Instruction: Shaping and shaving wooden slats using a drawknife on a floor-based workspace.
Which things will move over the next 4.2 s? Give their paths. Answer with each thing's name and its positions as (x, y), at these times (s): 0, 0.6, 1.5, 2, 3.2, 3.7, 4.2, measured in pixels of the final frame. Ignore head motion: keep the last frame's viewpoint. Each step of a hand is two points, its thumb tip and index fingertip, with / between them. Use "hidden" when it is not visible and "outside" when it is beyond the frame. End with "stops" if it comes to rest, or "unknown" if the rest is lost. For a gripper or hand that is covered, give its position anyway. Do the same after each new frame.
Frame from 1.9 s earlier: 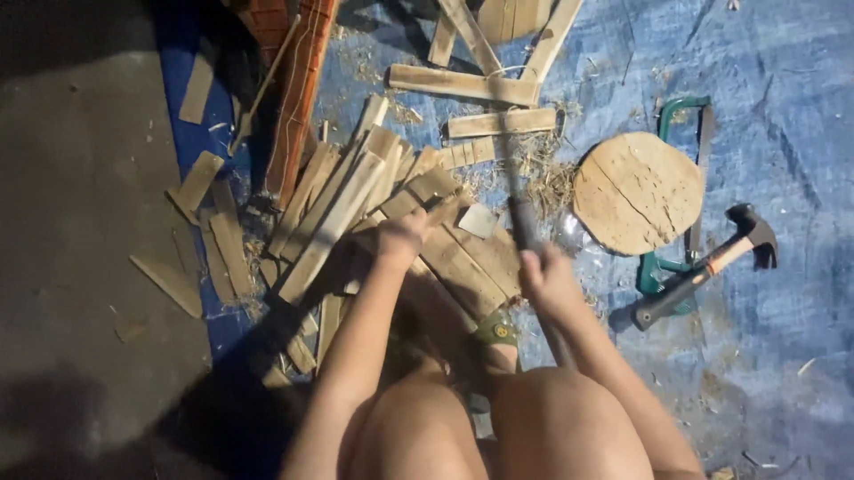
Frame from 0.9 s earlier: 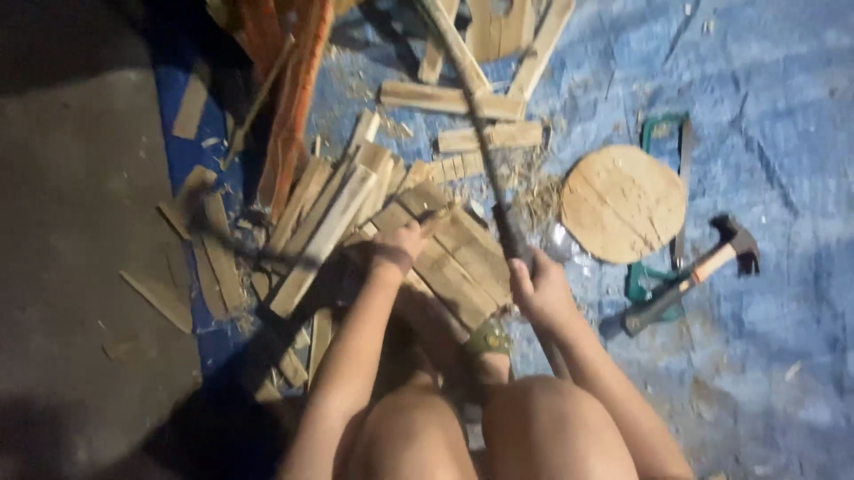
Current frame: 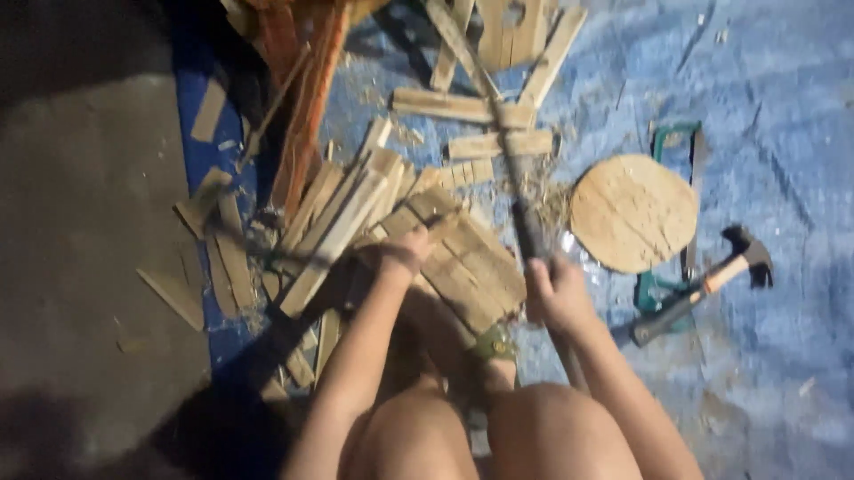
curved billhook machete: (514, 173) (507, 167) (473, 220) (467, 226) (469, 227) (470, 224) (471, 235)
right hand: (532, 262)/(537, 279) (527, 261)/(526, 266) (503, 270)/(514, 285) (497, 276)/(504, 295) (498, 278)/(504, 292) (492, 276)/(504, 286) (486, 284)/(500, 285)

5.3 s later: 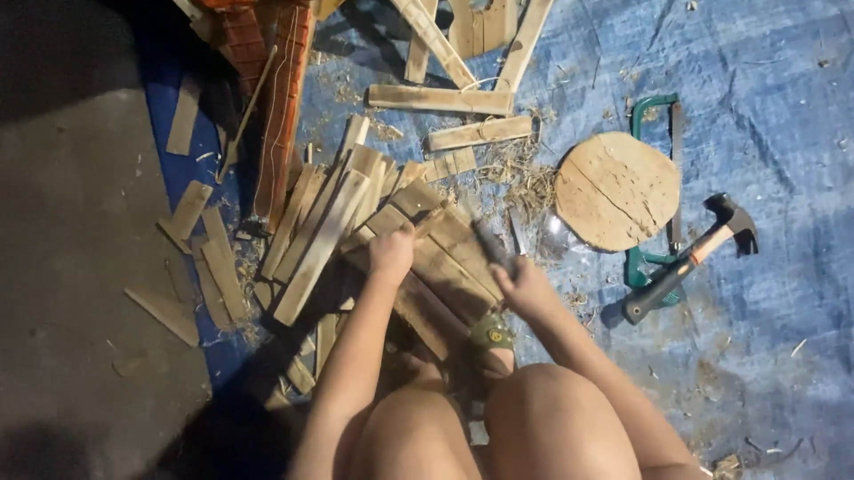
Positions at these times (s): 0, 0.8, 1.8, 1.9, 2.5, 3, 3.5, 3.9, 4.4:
curved billhook machete: (476, 220) (458, 226) (514, 225) (511, 222) (489, 240) (490, 230) stops
short wide wooden slat: (428, 221) (423, 226) (428, 253) (428, 254) (428, 262) stops
left hand: (416, 241)/(403, 230) (416, 245)/(401, 234) (429, 293)/(416, 257) (424, 291)/(413, 257) (300, 355)/(277, 341) (308, 362)/(277, 340) (309, 351)/(275, 342) (307, 345)/(275, 342) (296, 351)/(281, 343)
right hand: (492, 270)/(506, 275) (481, 272)/(493, 297) (543, 271)/(509, 299) (537, 270)/(508, 299) (514, 297)/(515, 316) (513, 291)/(515, 309) (510, 294)/(515, 307) stops

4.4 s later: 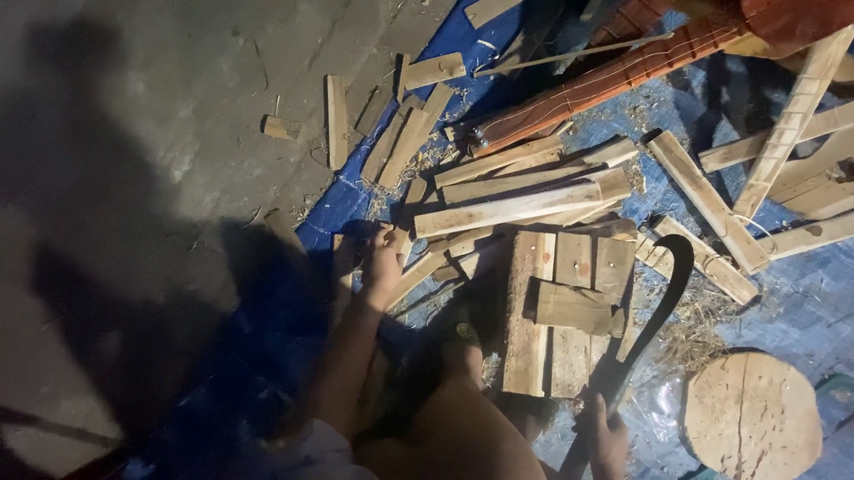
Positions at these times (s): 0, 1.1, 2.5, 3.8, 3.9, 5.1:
curved billhook machete: (642, 341) (640, 341) (644, 339) (599, 376) (574, 355) (582, 356)
short narrow wooden slat: (412, 200) (432, 206) (443, 188) (575, 300) (576, 300) (568, 305)
left hand: (400, 256)/(395, 240) (422, 226)/(415, 226) (440, 224)/(421, 221) (556, 313)/(550, 298) (555, 313)/(546, 304) (548, 319)/(539, 305)
right hand: (599, 399)/(588, 416) (596, 399)/(591, 410) (597, 399)/(590, 407) (580, 426)/(581, 428) (584, 417)/(573, 421) (583, 403)/(573, 416)

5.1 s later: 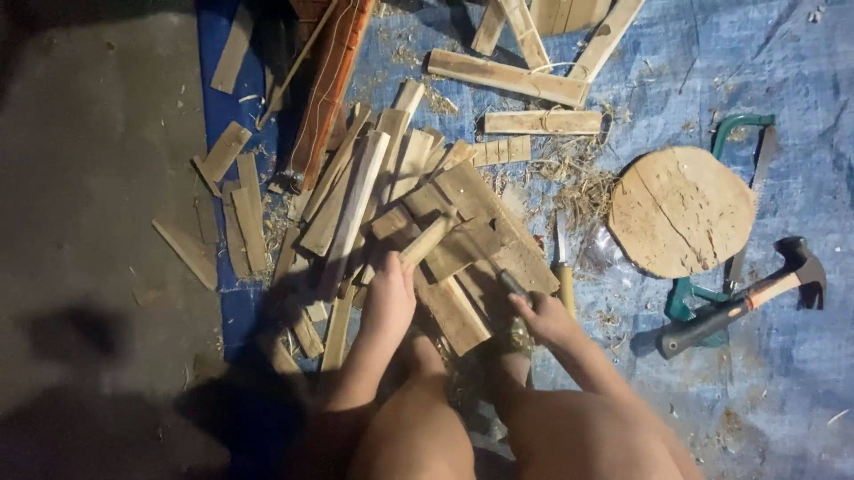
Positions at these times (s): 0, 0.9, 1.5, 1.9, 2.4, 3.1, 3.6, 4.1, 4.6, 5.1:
curved billhook machete: (491, 263) (487, 272) (509, 269) (505, 269) (491, 271) (482, 260) (495, 258) (485, 258) (495, 276) (505, 255)
left hand: (409, 269)/(399, 263) (415, 272)/(406, 259) (415, 278)/(411, 259) (415, 278)/(418, 260) (413, 274)/(420, 260) (413, 280)/(415, 259) (412, 279)/(414, 258) (411, 283)/(413, 259) (408, 285)/(412, 260) (385, 276)/(383, 266)
right hand: (513, 299)/(524, 311) (508, 308)/(522, 324) (526, 298)/(537, 316) (528, 301)/(536, 319) (516, 311)/(528, 321) (523, 302)/(536, 319) (525, 304)/(541, 315) (521, 306)/(537, 312) (516, 312)/(532, 315) (535, 298)/(550, 303)

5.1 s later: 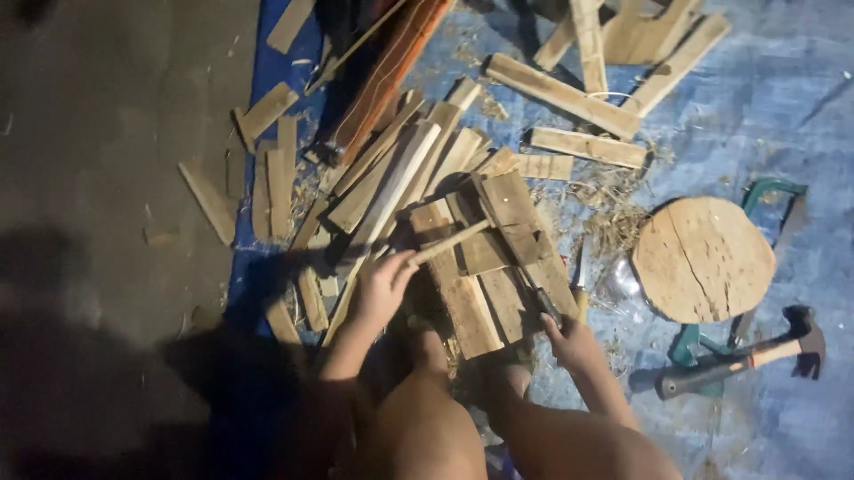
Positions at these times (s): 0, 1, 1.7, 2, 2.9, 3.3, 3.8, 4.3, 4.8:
curved billhook machete: (523, 271) (524, 265) (526, 265) (527, 264) (534, 266) (596, 251) (594, 253) (507, 266) (473, 268)
long cracked wooden slat: (363, 193) (360, 201) (384, 180) (379, 181) (416, 199) (433, 205) (426, 243) (448, 243) (454, 242)
left hand: (413, 267)/(412, 257) (376, 262)/(357, 257) (339, 258)/(339, 252) (326, 246)/(337, 246) (329, 258)/(328, 249) (332, 277)/(335, 258) (346, 287)/(347, 271) (382, 272)/(361, 271) (381, 268)/(365, 282)
right hand: (547, 318)/(559, 326) (548, 316)/(552, 335) (548, 312)/(555, 326) (549, 311)/(558, 323) (555, 317)/(563, 324) (598, 328)/(592, 335) (593, 326)/(583, 335) (532, 319)/(530, 334) (522, 327)/(529, 324)

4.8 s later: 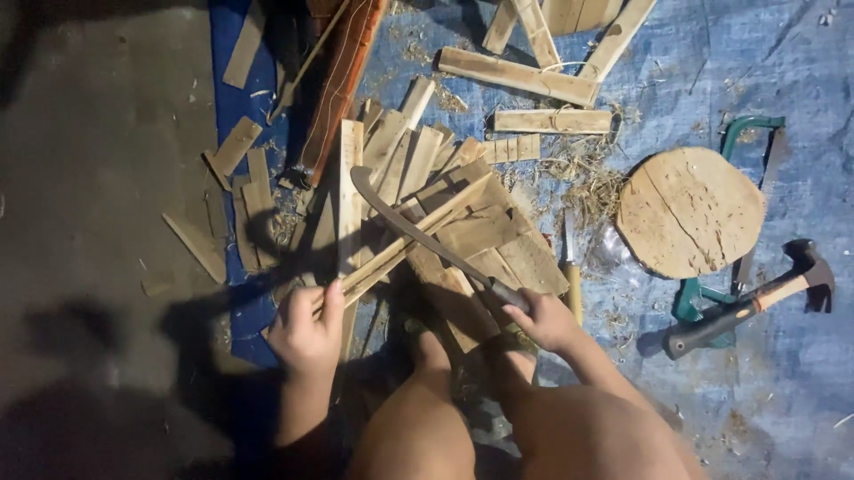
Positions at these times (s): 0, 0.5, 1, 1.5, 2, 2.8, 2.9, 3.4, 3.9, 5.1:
curved billhook machete: (454, 259) (468, 246) (468, 239) (497, 267) (462, 264) (528, 254) (505, 266) (488, 251) (507, 274) (530, 271)
long cracked wooden slat: (407, 240) (404, 237) (407, 232) (422, 238) (427, 237) (428, 252) (432, 247) (434, 251) (439, 252) (427, 260)
left hand: (341, 279)/(328, 295) (328, 267)/(324, 283) (330, 269)/(326, 285) (338, 276)/(331, 294) (350, 283)/(342, 298) (366, 297)/(353, 320) (368, 297)/(353, 321) (383, 308)/(370, 317) (392, 313)/(376, 328) (389, 315)/(369, 343)
right hand: (510, 309)/(519, 305) (515, 305)/(527, 299) (509, 303)/(525, 299) (521, 304)/(531, 313) (516, 321)/(534, 324) (541, 294)/(548, 313) (530, 312)/(537, 319) (534, 314)/(548, 324) (538, 321)/(545, 329) (545, 310)/(549, 322)

